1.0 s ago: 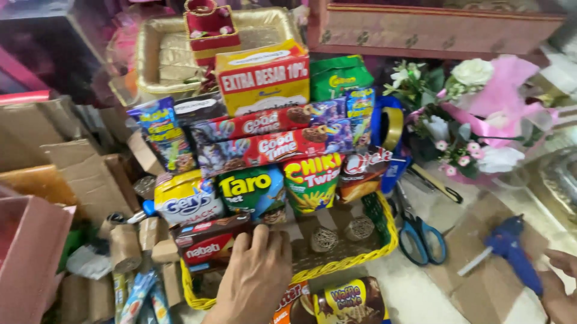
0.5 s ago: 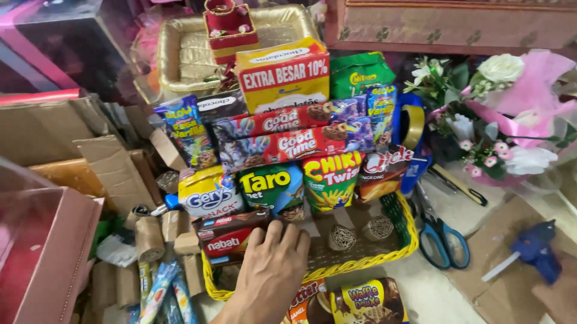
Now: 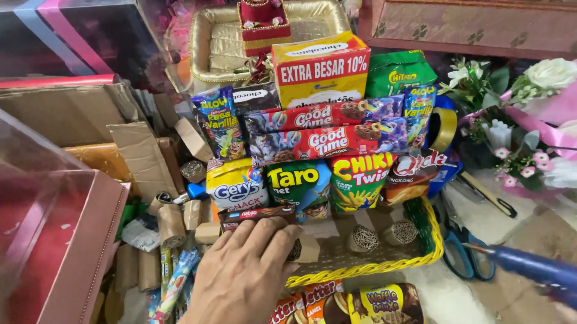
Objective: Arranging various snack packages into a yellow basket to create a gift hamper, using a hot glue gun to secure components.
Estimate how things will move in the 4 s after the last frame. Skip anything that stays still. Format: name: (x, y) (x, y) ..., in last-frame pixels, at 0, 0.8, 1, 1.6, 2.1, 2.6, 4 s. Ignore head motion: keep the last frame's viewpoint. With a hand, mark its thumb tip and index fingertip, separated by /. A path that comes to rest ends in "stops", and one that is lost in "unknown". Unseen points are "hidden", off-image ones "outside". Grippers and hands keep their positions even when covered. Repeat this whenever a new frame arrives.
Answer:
blue hot glue gun: (534, 268) (328, 244) (324, 248) (324, 246) (335, 251) (323, 250) (333, 250)
rolled cardboard support: (301, 249) (278, 245) (276, 247) (278, 245) (277, 246) (275, 246) (280, 248)
left hand: (295, 264)/(297, 225) (270, 260)/(271, 219) (269, 257)/(269, 218) (269, 258)/(271, 218) (270, 258)/(272, 221) (270, 258)/(273, 220) (273, 259)/(277, 224)
right hand: (545, 303)/(536, 271) (345, 262)/(356, 253) (341, 266)/(352, 256) (344, 266)/(350, 253) (357, 270)/(366, 260) (342, 268)/(346, 255) (357, 269)/(360, 256)

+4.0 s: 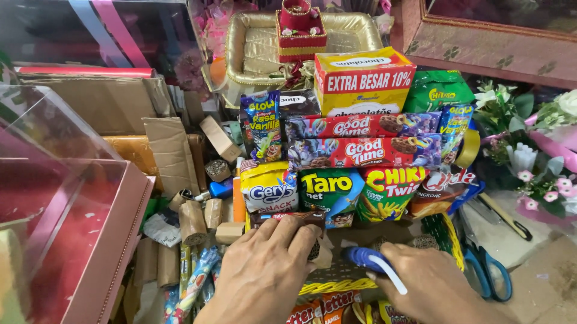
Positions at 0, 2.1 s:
blue hot glue gun: (364, 258) outside
left hand: (308, 264)/(316, 228) (350, 257)/(355, 240)
right hand: (382, 280)/(385, 266) outside

